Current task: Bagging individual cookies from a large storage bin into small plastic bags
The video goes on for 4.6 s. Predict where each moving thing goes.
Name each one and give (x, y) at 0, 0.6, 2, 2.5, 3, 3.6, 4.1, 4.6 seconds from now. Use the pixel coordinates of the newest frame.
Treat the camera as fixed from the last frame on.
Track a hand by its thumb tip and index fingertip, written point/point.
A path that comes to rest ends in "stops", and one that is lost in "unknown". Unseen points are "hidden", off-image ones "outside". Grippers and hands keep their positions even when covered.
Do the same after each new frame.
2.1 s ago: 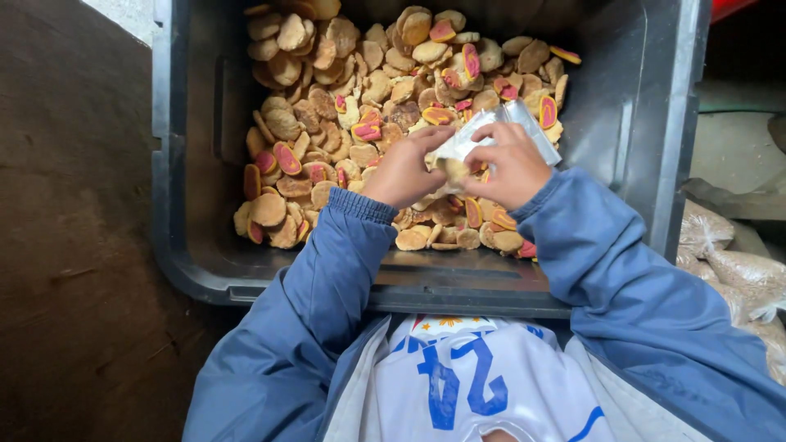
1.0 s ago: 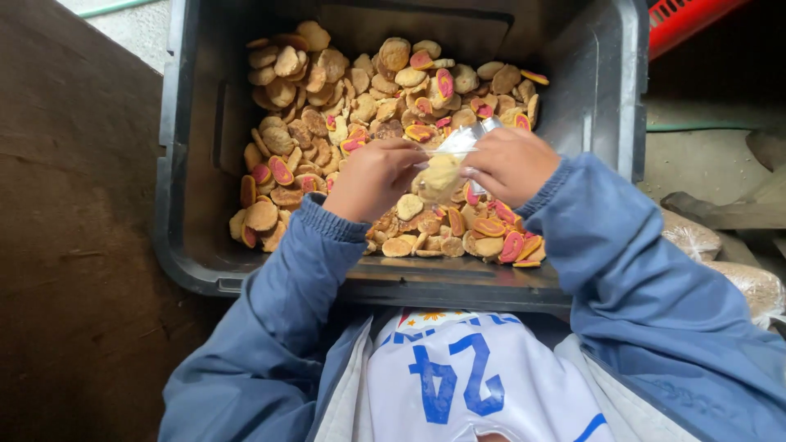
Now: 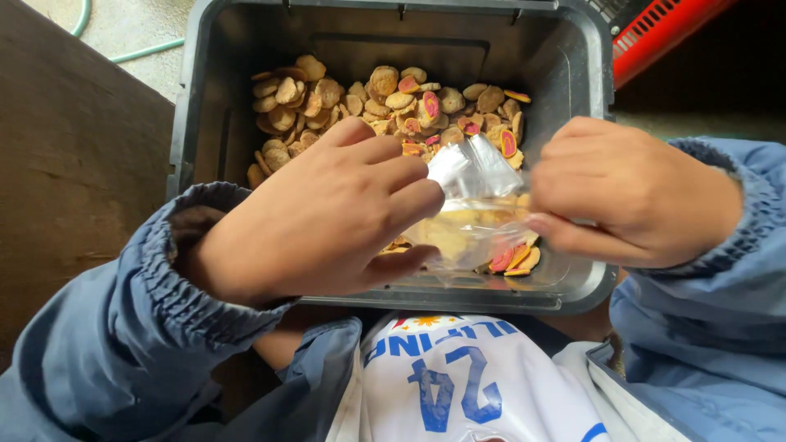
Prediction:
small clear bag of cookies: (464, 233) (452, 263) (430, 145) (426, 143) (425, 150) (408, 106) (423, 157) (421, 174)
left hand: (442, 252)/(403, 218) (423, 245)/(396, 234) (401, 116)/(403, 90) (417, 136)/(417, 114) (421, 138)/(417, 118) (398, 113)/(386, 87) (435, 149)/(429, 113) (428, 152)/(423, 146)
right hand: (533, 229)/(553, 219) (510, 232)/(517, 230) (451, 108)/(451, 107) (430, 132)/(432, 127) (427, 135)/(434, 141) (422, 155)/(426, 152) (432, 135)/(429, 134) (434, 131)/(432, 133)

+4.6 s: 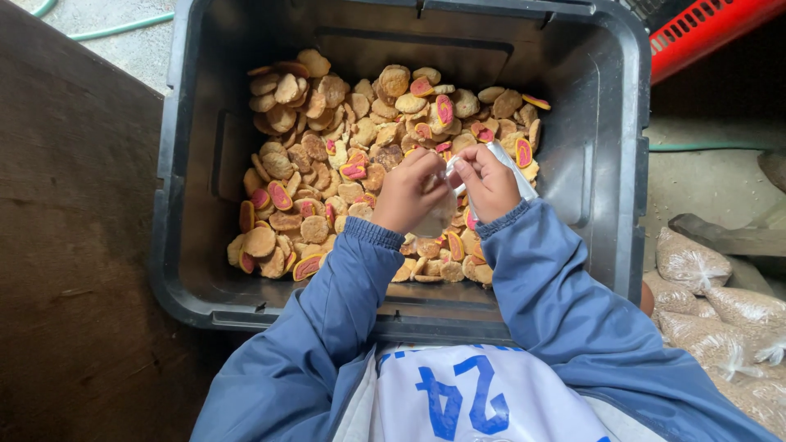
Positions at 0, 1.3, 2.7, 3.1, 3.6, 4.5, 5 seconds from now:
left hand: (448, 183)/(442, 176) (442, 180)/(439, 173) (448, 189)/(442, 176) (444, 183)/(442, 173) (444, 185)/(445, 174) (443, 183)/(444, 151) (443, 182)/(448, 161)
right hand: (456, 160)/(453, 162) (448, 175)/(454, 175) (448, 175)/(452, 180) (447, 171)/(446, 168) (447, 173)/(443, 168) (448, 174)/(444, 171) (450, 174)/(452, 170)

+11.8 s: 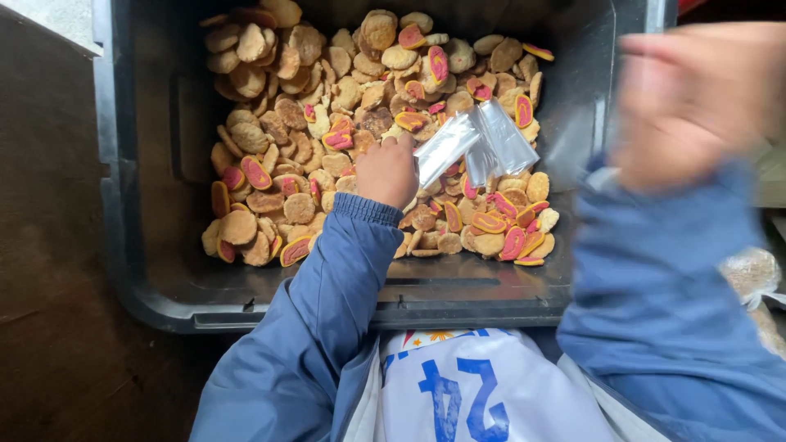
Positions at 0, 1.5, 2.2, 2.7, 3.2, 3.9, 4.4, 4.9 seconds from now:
stack of empty plastic bags: (481, 144) (507, 129) (508, 138) (479, 160) (486, 158) stops
single empty clear plastic bag: hidden (447, 144) (448, 146) (383, 129) (412, 181) (444, 74) (432, 85) (423, 93)
left hand: (412, 157)/(405, 147) (430, 121)/(433, 118) (449, 116)/(458, 104) (332, 84)/(345, 77) (438, 120)/(442, 117) (464, 143)/(463, 140) (449, 124)/(432, 140) (442, 132)/(434, 135)
right hand: (656, 41)/(628, 43) (456, 150)/(463, 148) (406, 173)/(431, 116) (447, 151)/(458, 101) (406, 193)/(411, 148) (479, 118)/(468, 110) (483, 115)/(479, 97) (445, 128)/(448, 129)

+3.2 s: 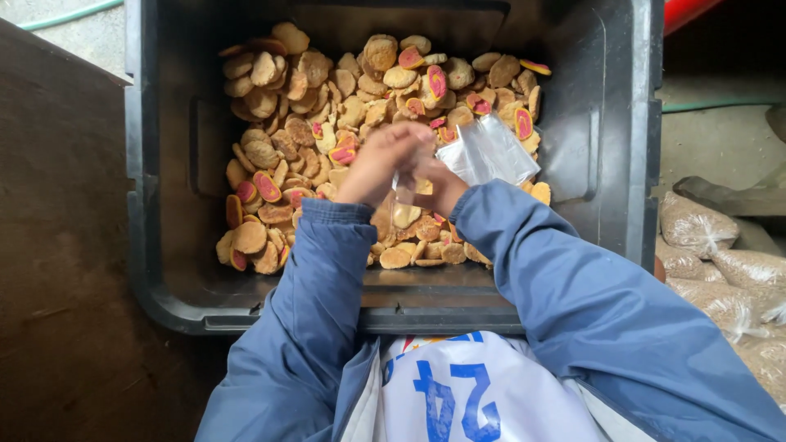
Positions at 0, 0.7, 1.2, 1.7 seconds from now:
single empty clear plastic bag: (408, 190) (436, 90) (425, 100) (416, 108)
left hand: (427, 132)/(432, 130) (454, 153)/(453, 150) (438, 135)/(425, 151) (434, 143)/(427, 146)
right hand: (404, 202)/(409, 159) (473, 130)/(463, 123) (476, 127)/(474, 111) (438, 140)/(441, 141)

